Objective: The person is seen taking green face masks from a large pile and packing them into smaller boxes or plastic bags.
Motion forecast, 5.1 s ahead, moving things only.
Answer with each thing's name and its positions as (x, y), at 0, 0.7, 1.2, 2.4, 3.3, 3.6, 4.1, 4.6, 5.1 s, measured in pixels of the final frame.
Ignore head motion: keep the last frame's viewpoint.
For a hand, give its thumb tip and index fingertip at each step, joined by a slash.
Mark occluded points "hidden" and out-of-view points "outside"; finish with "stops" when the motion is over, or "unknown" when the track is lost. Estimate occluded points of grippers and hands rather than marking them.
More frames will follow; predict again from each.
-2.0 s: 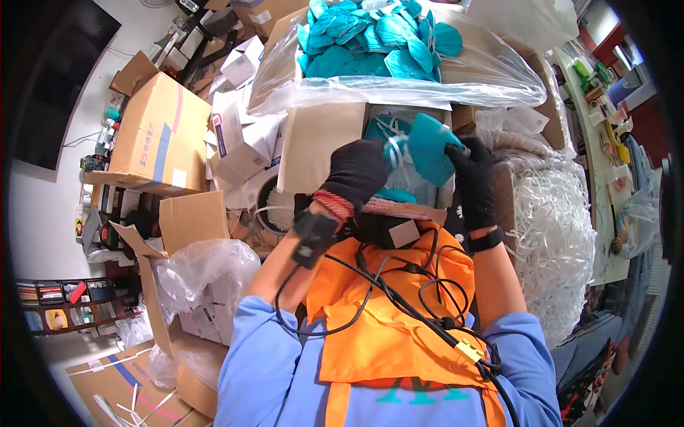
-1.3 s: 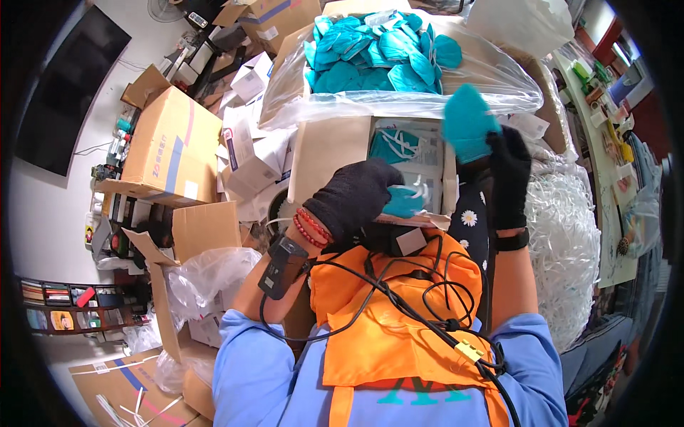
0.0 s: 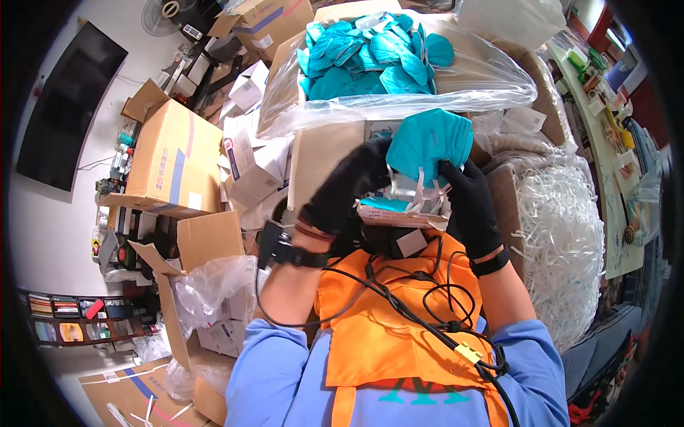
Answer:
stack of teal face masks: (430, 145) (404, 141) (435, 149) (415, 129) (422, 178) (449, 239) (439, 154) (417, 144) (417, 181)
bunch of white elastic straps: hidden hidden hidden hidden hidden hidden (434, 228) (439, 199) (443, 213)
left hand: (384, 166)/(390, 150) (383, 144)/(384, 145) (403, 176)/(404, 158) (402, 136)/(401, 136) (425, 208)/(430, 183) (447, 244)/(450, 234) (449, 193)/(464, 193) (423, 172)/(421, 159) (431, 206)/(429, 183)
right hand: (445, 167)/(436, 163) (437, 188)/(428, 184) (458, 147)/(449, 138) (428, 171)/(418, 152) (470, 162)/(458, 159) (545, 138)/(551, 121) (466, 166)/(455, 165) (450, 176)/(441, 169) (462, 187)/(452, 166)

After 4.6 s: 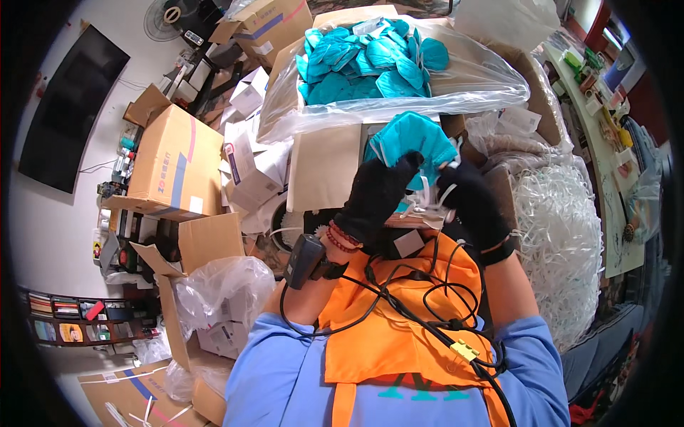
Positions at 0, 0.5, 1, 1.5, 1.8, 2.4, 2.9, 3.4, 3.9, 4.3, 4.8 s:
stack of teal face masks: (411, 145) (412, 181) (395, 75) hidden hidden hidden hidden hidden hidden hidden hidden
bunch of white elastic straps: (433, 197) (438, 212) (485, 166) (466, 179) (465, 185) (465, 187) (436, 160) (463, 189) (466, 202) (468, 200) (464, 177)
left hand: (417, 172)/(416, 159) (426, 205)/(424, 182) (409, 115)/(409, 97) (440, 152)/(453, 143) (443, 213)/(460, 192) (447, 218)/(452, 208) (391, 168)/(396, 168) (453, 217)/(462, 195) (454, 239)/(469, 223) (453, 241)/(471, 229) (434, 213)/(431, 204)
right hand: (444, 175)/(435, 169) (456, 186)/(447, 166) (517, 169)/(512, 155) (489, 150)/(473, 150) (493, 137)/(474, 141) (493, 148)/(477, 139) (512, 151)/(506, 129) (504, 145)/(488, 129) (511, 146)/(494, 136) (508, 150)/(493, 141) (533, 156)/(521, 140)

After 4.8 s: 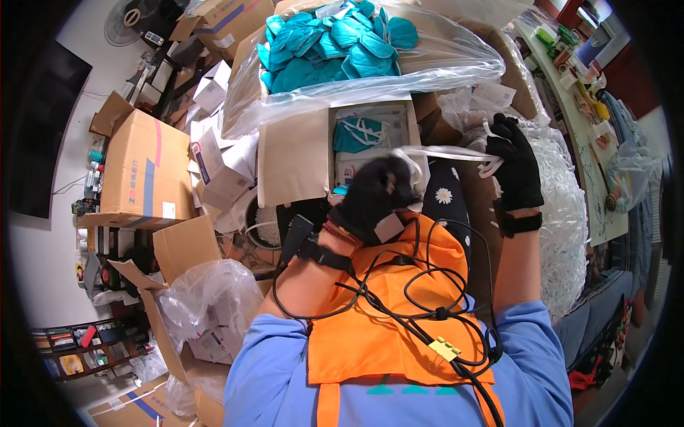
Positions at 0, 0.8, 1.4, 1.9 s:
bunch of white elastic straps: (440, 156) (438, 188) (424, 199) (424, 218)
left hand: (412, 196)/(408, 187) (449, 213)/(453, 215) (420, 234)/(425, 226) (407, 231)/(409, 230)
right hand: (511, 130)/(498, 114) (477, 145)/(467, 134) (442, 175)/(440, 136) (427, 234)/(421, 229)

